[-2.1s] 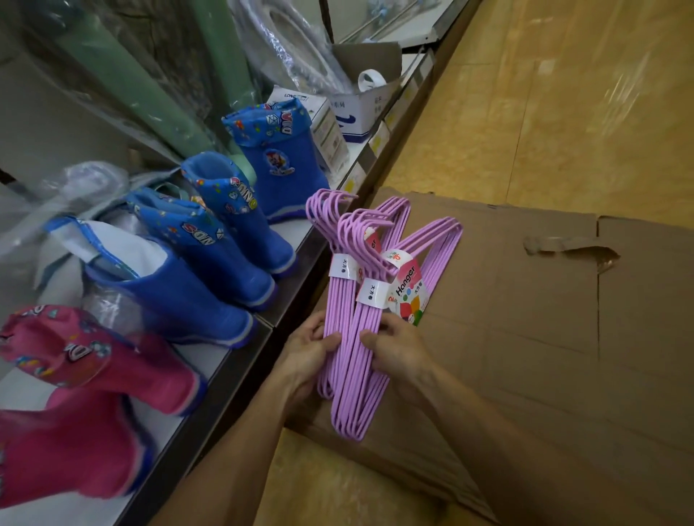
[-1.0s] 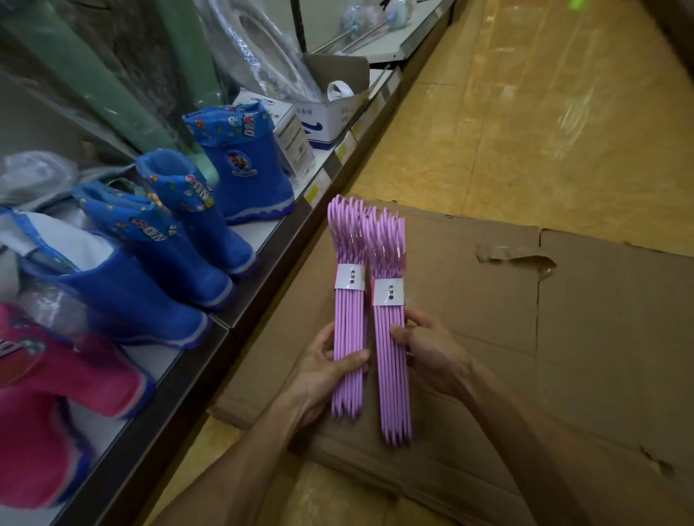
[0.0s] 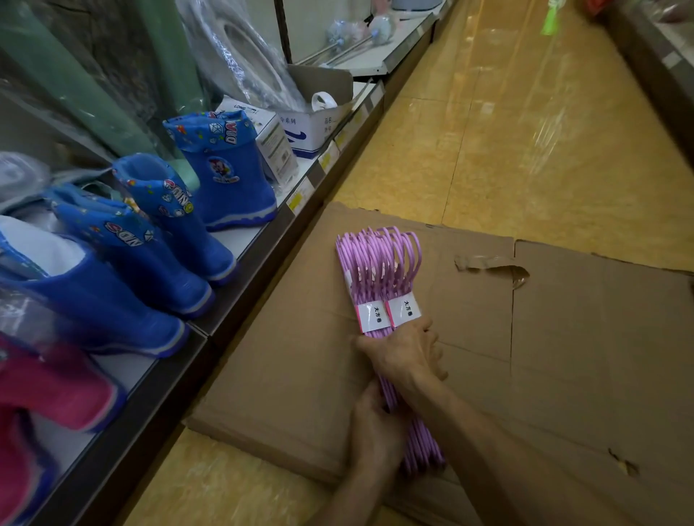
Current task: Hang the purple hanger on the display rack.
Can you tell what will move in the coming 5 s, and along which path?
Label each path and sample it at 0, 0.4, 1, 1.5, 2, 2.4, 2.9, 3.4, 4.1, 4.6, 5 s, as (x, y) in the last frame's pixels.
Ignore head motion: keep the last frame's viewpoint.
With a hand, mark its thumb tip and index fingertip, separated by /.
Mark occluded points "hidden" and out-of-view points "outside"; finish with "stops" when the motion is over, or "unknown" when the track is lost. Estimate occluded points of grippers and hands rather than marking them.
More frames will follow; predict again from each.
bunch of purple hangers: (388, 331) (392, 333) (405, 321) (404, 289) (405, 215) hidden hidden hidden hidden hidden hidden
left hand: (412, 405)/(416, 384) (433, 437)/(422, 380) (371, 345)/(373, 339) (311, 244)/(322, 233) (280, 152)/(293, 143) outside unknown
right hand: (351, 336)/(416, 325) (370, 339)/(417, 325) (395, 322)/(418, 306) (443, 326)/(434, 300) (467, 251)/(452, 222) unknown

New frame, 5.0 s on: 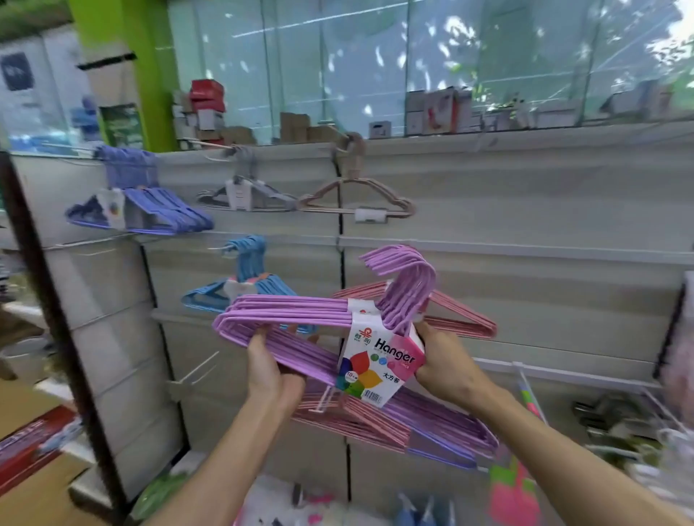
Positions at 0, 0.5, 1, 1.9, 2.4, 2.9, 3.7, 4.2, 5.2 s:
bunch of purple hangers: (375, 352) (198, 332) (101, 324) (77, 283) (88, 283) (95, 284) (113, 288) (130, 282) (140, 280)
left hand: (275, 322)/(291, 312) (90, 313)/(106, 311) outside/(4, 310) outside/(4, 280) (29, 284)/(40, 286) (50, 284)/(59, 287) (82, 290)/(87, 287) (103, 285)/(110, 281) (113, 283)/(117, 281)
right hand: (399, 357)/(398, 340) (223, 332)/(229, 323) (132, 319)/(132, 315) (94, 280)/(104, 278) (93, 276)/(105, 278) (104, 280)/(109, 279) (118, 283)/(128, 279) (130, 279)/(142, 272) (142, 276)/(152, 269)

